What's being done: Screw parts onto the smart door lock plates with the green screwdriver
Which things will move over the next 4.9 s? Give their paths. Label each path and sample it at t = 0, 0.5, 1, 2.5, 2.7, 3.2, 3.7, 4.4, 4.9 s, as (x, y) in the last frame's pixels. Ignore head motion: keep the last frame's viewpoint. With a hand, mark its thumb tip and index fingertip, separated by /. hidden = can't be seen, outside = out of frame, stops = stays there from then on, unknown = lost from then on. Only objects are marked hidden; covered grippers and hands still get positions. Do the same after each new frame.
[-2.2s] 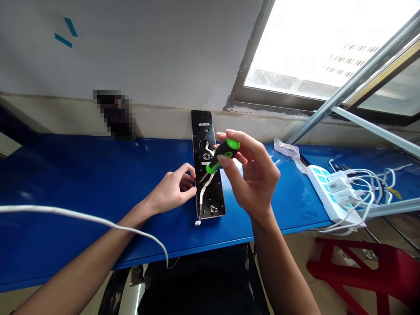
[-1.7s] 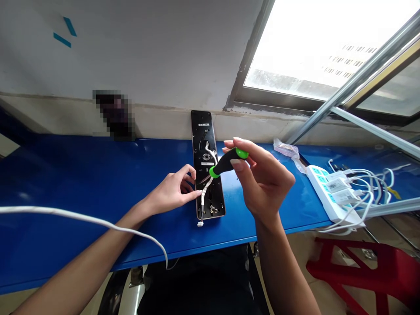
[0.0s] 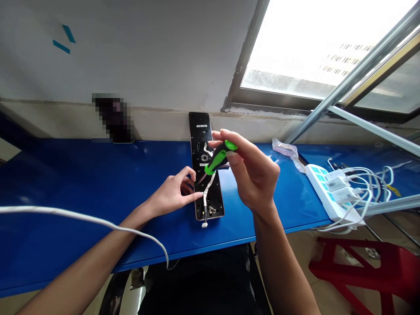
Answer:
green and black screwdriver: (217, 158) (216, 163) (219, 164) (215, 164) (216, 159) (211, 163) (245, 155) (278, 158) (290, 142)
left hand: (205, 195)/(196, 182) (205, 194)/(196, 182) (205, 194)/(196, 182) (205, 195)/(197, 181) (206, 195)/(197, 181) (206, 195)/(200, 177) (203, 189)/(198, 177) (237, 178)/(237, 181) (238, 175)/(240, 174)
right hand: (229, 156)/(223, 134) (220, 161)/(222, 142) (219, 160)/(219, 142) (212, 169)/(208, 144) (209, 163)/(213, 142) (211, 170)/(203, 146) (237, 160)/(264, 130) (268, 162)/(286, 144) (279, 145)/(305, 124)

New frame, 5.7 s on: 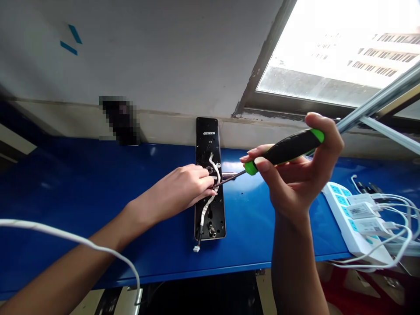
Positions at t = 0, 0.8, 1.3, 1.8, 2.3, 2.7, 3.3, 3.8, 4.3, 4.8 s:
green and black screwdriver: (276, 155) (270, 157) (262, 160) (275, 158) (277, 156) (286, 157) (249, 158) (242, 158) (239, 154) (243, 160)
white wrapped lock cable with connector: (207, 204) (207, 204) (207, 204) (207, 204) (207, 204) (214, 194) (199, 195) stops
small black screw: (223, 185) (214, 187) (217, 184) (220, 182) (223, 179) (230, 180) (220, 179) (219, 180) (221, 180) (224, 179)
left hand: (214, 191)/(206, 193) (213, 193)/(210, 191) (211, 197)/(206, 202) (217, 194)/(212, 198) (222, 189)/(218, 190) (213, 191)/(218, 175) (205, 189)/(216, 182) (204, 189)/(214, 179) stops
right hand: (257, 162)/(308, 124) (257, 161)/(294, 133) (246, 171)/(279, 136) (258, 171)/(298, 138) (258, 163)/(305, 134) (266, 163)/(314, 136) (234, 169)/(265, 137) (246, 164)/(252, 135) (250, 150)/(242, 131) (257, 161)/(249, 141)

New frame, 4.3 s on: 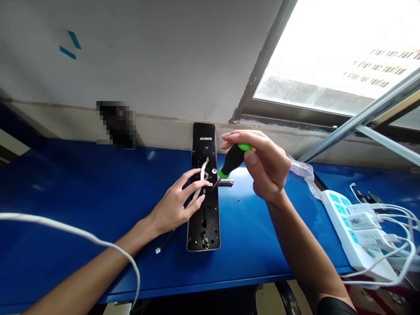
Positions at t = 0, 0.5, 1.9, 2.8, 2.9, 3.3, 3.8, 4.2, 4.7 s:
green and black screwdriver: (232, 162) (236, 169) (235, 173) (239, 171) (236, 168) (236, 173) (229, 173) (237, 172) (249, 172)
white wrapped lock cable with connector: (193, 200) (194, 201) (194, 200) (194, 202) (194, 201) (195, 201) (195, 198) (193, 200) (172, 225)
left hand: (201, 196)/(210, 185) (202, 196)/(210, 185) (202, 196)/(212, 186) (202, 196)/(212, 186) (202, 196)/(212, 186) (202, 195)/(213, 185) (203, 195)/(212, 185) (203, 194)/(211, 183) (217, 193)/(222, 190)
right hand: (244, 159)/(235, 139) (251, 170)/(241, 150) (246, 183)/(249, 158) (243, 179)/(247, 150) (251, 171)/(242, 145) (247, 178)/(241, 151) (237, 184)/(233, 156) (232, 187)/(234, 157) (245, 180)/(242, 167)

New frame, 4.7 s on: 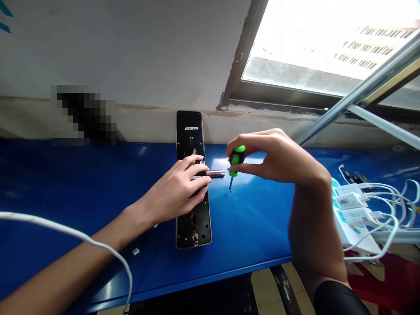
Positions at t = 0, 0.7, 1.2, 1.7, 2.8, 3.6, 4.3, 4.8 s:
green and black screwdriver: (236, 163) (239, 145) (216, 114) (219, 112) (220, 111) (213, 108) (210, 112) (212, 114)
white wrapped lock cable with connector: (156, 226) (175, 198) stops
small black screw: (230, 192) (223, 200) (184, 164) (188, 172) (181, 167) (177, 164) (177, 167) (174, 175)
left hand: (205, 187)/(210, 184) (192, 173)/(202, 168) (183, 174)/(191, 173) (187, 178)/(194, 177) (185, 176)/(187, 178) (184, 173)/(183, 177) (184, 177)/(183, 179) (182, 184)/(179, 188)
right hand: (232, 171)/(228, 157) (234, 143)/(229, 107) (213, 106)/(214, 79) (218, 101)/(224, 69) (222, 96)/(229, 77) (215, 106)/(232, 63) (216, 123)/(220, 66) (223, 121)/(223, 61)

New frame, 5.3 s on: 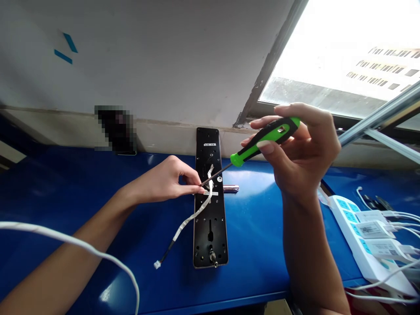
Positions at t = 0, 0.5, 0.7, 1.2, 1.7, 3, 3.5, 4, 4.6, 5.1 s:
green and black screwdriver: (256, 146) (257, 141) (258, 139) (256, 142) (243, 141) (219, 157) (220, 160) (222, 157) (221, 158) (224, 160)
left hand: (208, 193)/(204, 194) (207, 189)/(201, 188) (208, 189)/(200, 188) (207, 193)/(202, 193) (205, 190)/(204, 184) (199, 193)/(207, 184) (199, 191)/(196, 184) unknown
right hand: (254, 151)/(283, 114) (245, 154)/(283, 107) (247, 153)/(285, 106) (243, 158)/(284, 105) (231, 159)/(267, 108) (209, 170)/(210, 133) (226, 165)/(222, 136) (236, 154)/(226, 131) (231, 159)/(233, 131) (226, 165)/(228, 139)

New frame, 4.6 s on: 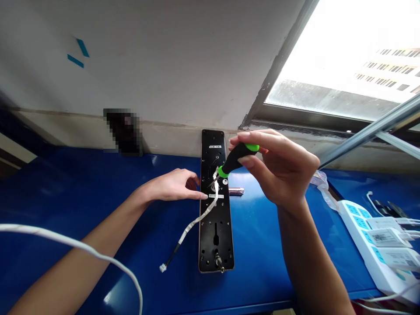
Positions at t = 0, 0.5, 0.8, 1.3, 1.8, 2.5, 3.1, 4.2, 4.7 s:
green and black screwdriver: (232, 161) (235, 164) (232, 162) (233, 164) (233, 164) (230, 161) (234, 168) (229, 167) (228, 171)
left hand: (212, 197)/(202, 195) (212, 198)/(204, 193) (212, 198)/(202, 193) (212, 198)/(203, 194) (212, 198)/(201, 193) (212, 198)/(202, 193) (212, 197)/(201, 193) (212, 198)/(201, 194) (211, 198)/(210, 186)
right hand: (242, 163)/(246, 134) (236, 168)/(240, 143) (244, 162)/(242, 135) (237, 167)/(243, 141) (236, 169)/(241, 139) (245, 161)/(241, 137) (238, 174)/(242, 150) (241, 174)/(236, 147) (234, 187)/(229, 159)

